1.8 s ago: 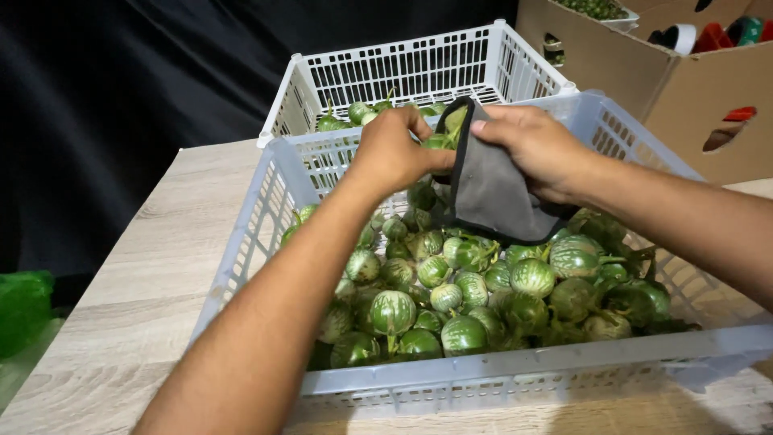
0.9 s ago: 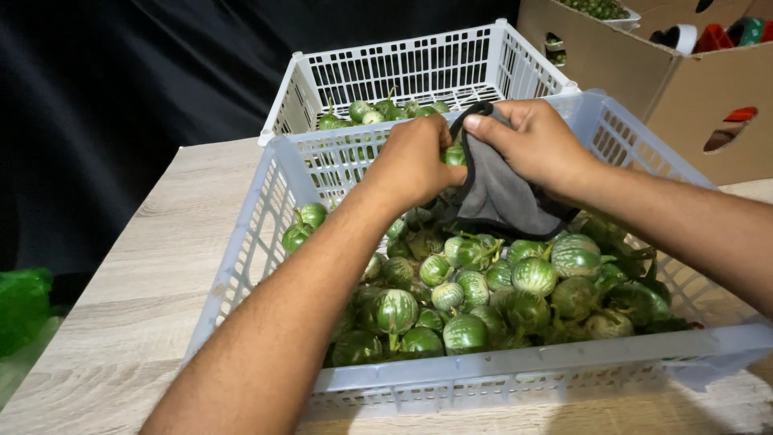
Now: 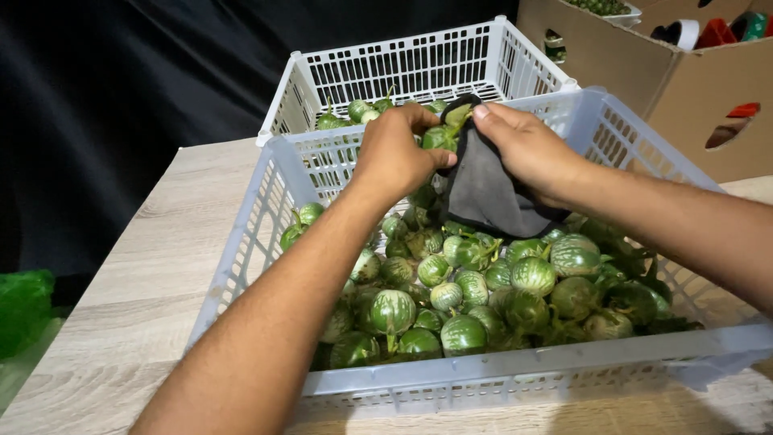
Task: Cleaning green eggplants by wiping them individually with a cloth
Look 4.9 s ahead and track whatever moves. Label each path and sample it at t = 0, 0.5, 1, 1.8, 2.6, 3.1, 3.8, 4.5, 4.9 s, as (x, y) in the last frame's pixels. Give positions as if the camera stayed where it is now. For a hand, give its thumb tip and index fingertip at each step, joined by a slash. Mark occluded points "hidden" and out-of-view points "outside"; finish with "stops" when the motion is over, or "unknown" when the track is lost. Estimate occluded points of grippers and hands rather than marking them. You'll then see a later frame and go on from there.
gray and green cloth with black trim: (489, 185) (507, 184) (488, 185) (515, 198) (528, 192) (527, 192) (502, 219) (494, 193) (484, 200)
round green eggplant: (441, 140) (471, 122) (432, 113) (408, 94) hidden hidden hidden hidden hidden
striped green eggplant with long stem: hidden hidden hidden hidden hidden hidden hidden (417, 193) (430, 170)
left hand: (453, 162)/(438, 125) (482, 142)/(462, 102) (443, 124)/(413, 98) (418, 106)/(395, 88) (483, 109)/(455, 108) (462, 87)/(460, 93) (436, 297)/(392, 290) (426, 223)/(424, 186) (435, 189)/(424, 153)
right hand: (474, 108)/(456, 115) (489, 94)/(472, 116) (462, 119)/(439, 129) (428, 283)/(439, 271) (441, 290)/(461, 289) (452, 288)/(465, 274) (488, 186)/(450, 189) (485, 137)/(460, 134) (458, 132)/(430, 135)

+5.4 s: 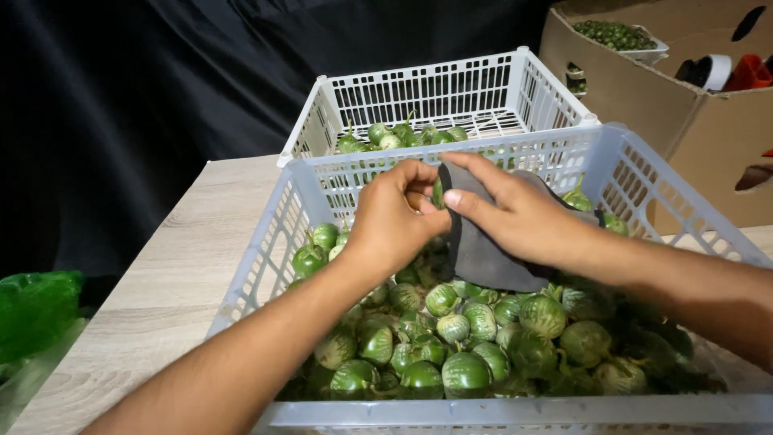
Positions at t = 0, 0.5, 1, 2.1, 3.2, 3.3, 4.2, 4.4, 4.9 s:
gray and green cloth with black trim: (495, 245) (512, 242) (506, 253) (517, 244) (521, 241) (519, 240) (520, 239) (530, 233) (493, 243)
striped green eggplant with long stem: (441, 195) (473, 216) (448, 208) (473, 215) (480, 214) (480, 212) (482, 215) (489, 214) (445, 197)
left hand: (456, 207)/(440, 181) (475, 241)/(471, 192) (462, 227)/(447, 204) (481, 243)/(463, 197) (487, 241)/(483, 187) (485, 242)/(483, 190) (480, 238)/(484, 189) (477, 233)/(495, 181) (467, 218)/(436, 187)
right hand: (451, 196)/(437, 159) (480, 165)/(471, 197) (454, 190)/(446, 198) (471, 171)/(462, 196) (470, 170)/(467, 198) (471, 164)/(468, 193) (478, 158)/(472, 193) (480, 156)/(476, 190) (473, 165)/(452, 177)

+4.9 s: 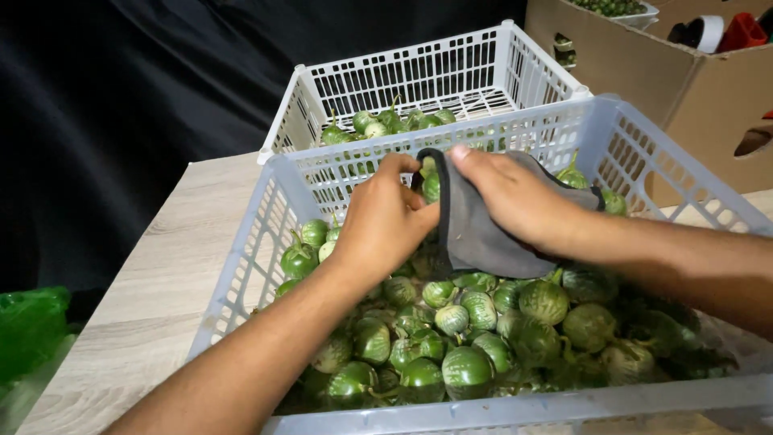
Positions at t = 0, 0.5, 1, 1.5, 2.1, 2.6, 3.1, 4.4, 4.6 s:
gray and green cloth with black trim: (486, 230) (489, 221) (485, 238) (519, 225) (490, 233) (510, 219) (497, 226) (493, 210) (494, 209)
striped green eggplant with long stem: (434, 185) (448, 179) (435, 183) (476, 194) (442, 181) (468, 183) (455, 185) (440, 176) (442, 176)
left hand: (457, 206)/(423, 175) (456, 192)/(430, 172) (454, 196)/(430, 174) (478, 224)/(468, 165) (450, 197)/(439, 161) (460, 213)/(457, 158) (468, 210)/(454, 157) (445, 200)/(440, 144) (447, 201)/(441, 145)
right hand: (460, 150)/(439, 164) (465, 150)/(447, 147) (447, 166)/(431, 164) (465, 150)/(451, 165) (446, 166)/(450, 169) (472, 139)/(458, 165) (465, 132)/(446, 158) (458, 139)/(446, 132) (456, 142)/(447, 134)

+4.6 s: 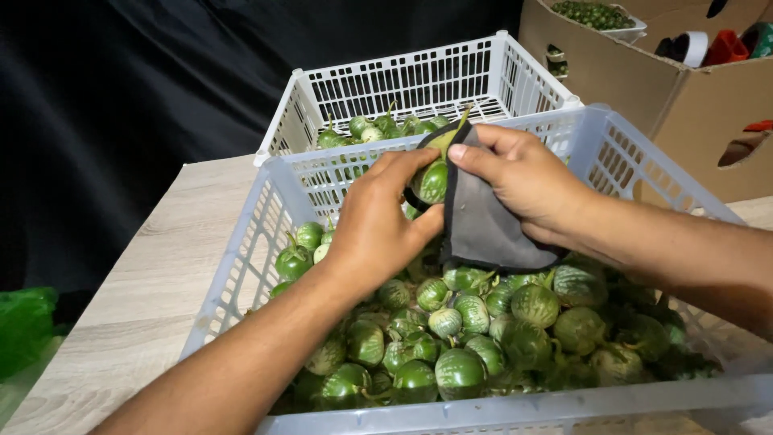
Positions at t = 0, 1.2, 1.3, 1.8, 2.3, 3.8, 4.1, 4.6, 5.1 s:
gray and green cloth with black trim: (486, 215) (503, 198) (503, 191) (503, 252) (517, 210) (503, 241) (504, 238) (503, 239) (494, 244)
striped green eggplant with long stem: (435, 181) (445, 190) (436, 184) (319, 115) hidden hidden hidden hidden hidden
left hand: (439, 206)/(434, 151) (447, 217)/(438, 164) (436, 210)/(427, 161) (321, 135)/(307, 109) (335, 127)/(327, 123) unknown
right hand: (449, 149)/(440, 140) (471, 125)/(468, 130) (480, 109)/(476, 119) (452, 267)/(436, 255) (448, 297)/(464, 290) (450, 266)/(449, 262) (457, 262)/(450, 260) (454, 263)/(450, 259) (453, 247)/(441, 238)

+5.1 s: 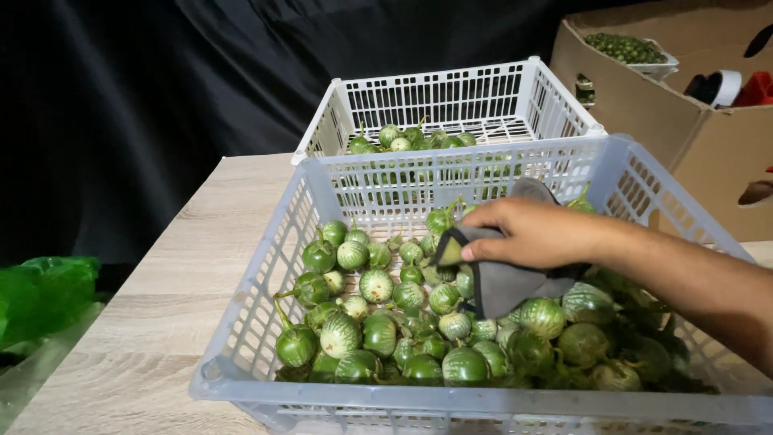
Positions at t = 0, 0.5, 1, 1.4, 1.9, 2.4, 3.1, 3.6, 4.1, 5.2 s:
gray and green cloth with black trim: (510, 263) (515, 225) (514, 237) (521, 236) (496, 251) (513, 240) (512, 249) (501, 259) (503, 261) (500, 249)
small pale striped green eggplant: (408, 297) (430, 265) (450, 236) (465, 214) (468, 217) (472, 219) (470, 218) hidden hidden (460, 203)
left hand: outside/(694, 383) (427, 296)/(409, 283) (432, 305)/(413, 279) (478, 238)/(456, 204) (464, 216)/(451, 201) (487, 238)/(470, 211) (488, 241)/(469, 223) (467, 238)/(457, 230) (460, 233)/(458, 245) (475, 225)/(467, 231)
right hand: (470, 262)/(459, 253) (512, 169)/(494, 156) (515, 204)/(488, 179) (508, 188)/(484, 182) (455, 207)/(439, 182) (495, 166)/(484, 186) (479, 180)/(472, 214) (455, 206)/(455, 201) (445, 218)/(450, 204) (472, 175)/(460, 198)

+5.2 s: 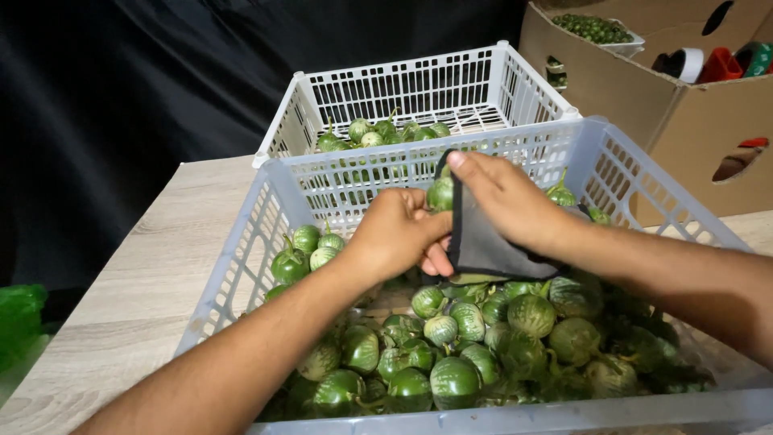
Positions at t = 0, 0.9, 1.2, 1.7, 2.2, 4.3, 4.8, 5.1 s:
gray and green cloth with black trim: (486, 239) (488, 247) (493, 235) (488, 245) (489, 239) (494, 225) (502, 224) (509, 223)
small pale striped green eggplant: (441, 195) (426, 197) (442, 197) (430, 192) (435, 195) (459, 185) (460, 171) hidden
left hand: (458, 216)/(451, 223) (443, 217)/(437, 227) (459, 223)/(450, 220) (443, 212)/(443, 217) (449, 218)/(446, 217) outside (460, 171)/(452, 203) (468, 161)/(467, 195)
right hand: (452, 164)/(440, 189) (428, 203)/(433, 186) (460, 153)/(449, 184) (443, 180)/(433, 188) (442, 170)/(433, 177) (447, 153)/(451, 171) (467, 133)/(473, 169) (468, 140)/(479, 164)

